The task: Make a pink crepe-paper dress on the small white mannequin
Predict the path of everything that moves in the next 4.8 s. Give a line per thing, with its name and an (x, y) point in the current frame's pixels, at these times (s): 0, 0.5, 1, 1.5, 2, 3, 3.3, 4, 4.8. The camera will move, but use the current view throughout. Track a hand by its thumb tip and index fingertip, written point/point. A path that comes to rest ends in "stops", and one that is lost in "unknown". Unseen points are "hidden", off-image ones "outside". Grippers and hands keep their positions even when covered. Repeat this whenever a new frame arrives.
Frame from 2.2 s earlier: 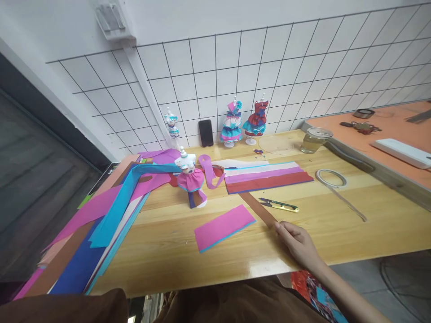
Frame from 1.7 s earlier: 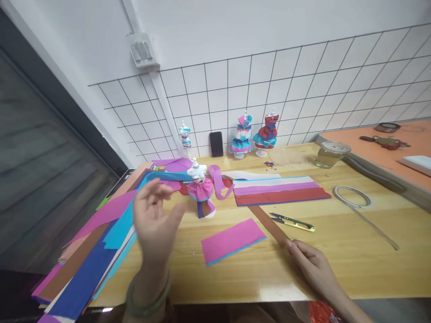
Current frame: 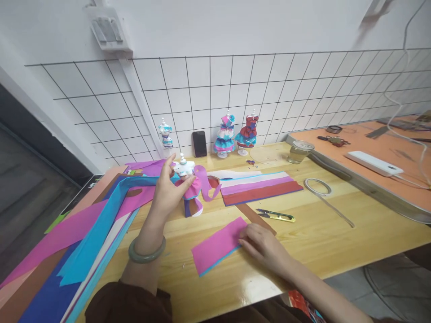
pink crepe-paper rectangle with blue edge: (221, 246) (225, 249) (218, 235) (214, 207) (210, 218) (220, 249) stops
left hand: (194, 178)/(176, 154) (187, 179)/(170, 154) (171, 176)/(154, 152) (167, 178)/(149, 149) (186, 179)/(167, 156) (194, 177)/(171, 155) (195, 179)/(176, 155) (195, 184)/(178, 155) (195, 186)/(178, 158)
right hand: (241, 240)/(239, 241) (223, 242)/(223, 242) (220, 229)/(220, 232) (211, 198)/(211, 203) (207, 205)/(208, 210) (208, 197)/(203, 200) (202, 183)/(196, 180) (198, 187)/(195, 184) (197, 188)/(196, 185)

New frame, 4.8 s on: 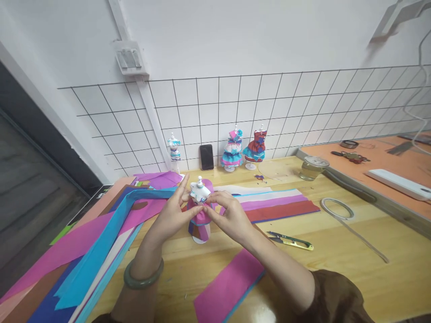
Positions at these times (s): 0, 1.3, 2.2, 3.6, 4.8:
pink crepe-paper rectangle with blue edge: (229, 287) (229, 287) (229, 287) (225, 278) (233, 278)
left hand: (203, 206)/(186, 174) (200, 204)/(181, 169) (205, 205)/(188, 172) (203, 197)/(184, 175) (198, 196)/(165, 164)
right hand: (204, 207)/(204, 204) (204, 207)/(201, 206) (205, 209)/(203, 204) (232, 264)/(225, 261) (271, 222)/(261, 217)

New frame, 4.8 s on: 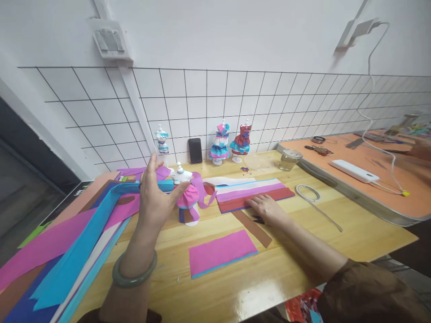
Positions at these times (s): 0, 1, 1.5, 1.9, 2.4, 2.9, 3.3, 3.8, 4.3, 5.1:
stack of multicolored crepe-paper strips: (254, 195) (255, 186) (262, 218) (266, 222) (265, 219) (286, 161) (271, 197) stops
left hand: (188, 183)/(155, 152) (229, 211)/(212, 173) (219, 198)/(214, 179) (211, 195)/(213, 181) (209, 193)/(208, 181) (159, 177)/(160, 173) (151, 175)/(149, 181) (148, 194)/(152, 191) (157, 174)/(150, 166) (189, 185)/(175, 161)
right hand: (255, 208)/(246, 204) (283, 179)/(275, 178) (280, 192)/(271, 195) (285, 194)/(275, 195) (290, 193)/(279, 192) (301, 163)/(292, 154) (268, 203)/(260, 202) (250, 219)/(247, 220) (248, 218)/(248, 224) (214, 249)/(215, 251)

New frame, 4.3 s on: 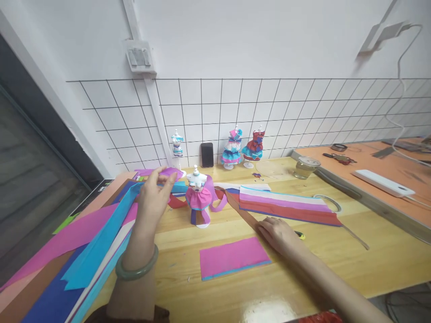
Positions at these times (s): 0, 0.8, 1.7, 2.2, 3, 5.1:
pink crepe-paper rectangle with blue edge: (234, 257) (229, 263) (232, 237) (226, 232) (223, 249) (233, 251)
roll of white double-sided tape: (327, 204) (327, 204) (327, 204) (327, 204) (327, 204) (371, 194)
left hand: (175, 175)/(168, 167) (203, 187)/(191, 164) (180, 174)/(170, 161) (209, 220)/(216, 195) (202, 188)/(194, 167) (204, 191)/(181, 159)
right hand: (260, 225)/(260, 231) (225, 253)/(226, 256) (228, 227)/(222, 214) (232, 227)/(223, 210) (228, 240)/(221, 237) (351, 211)/(358, 216)

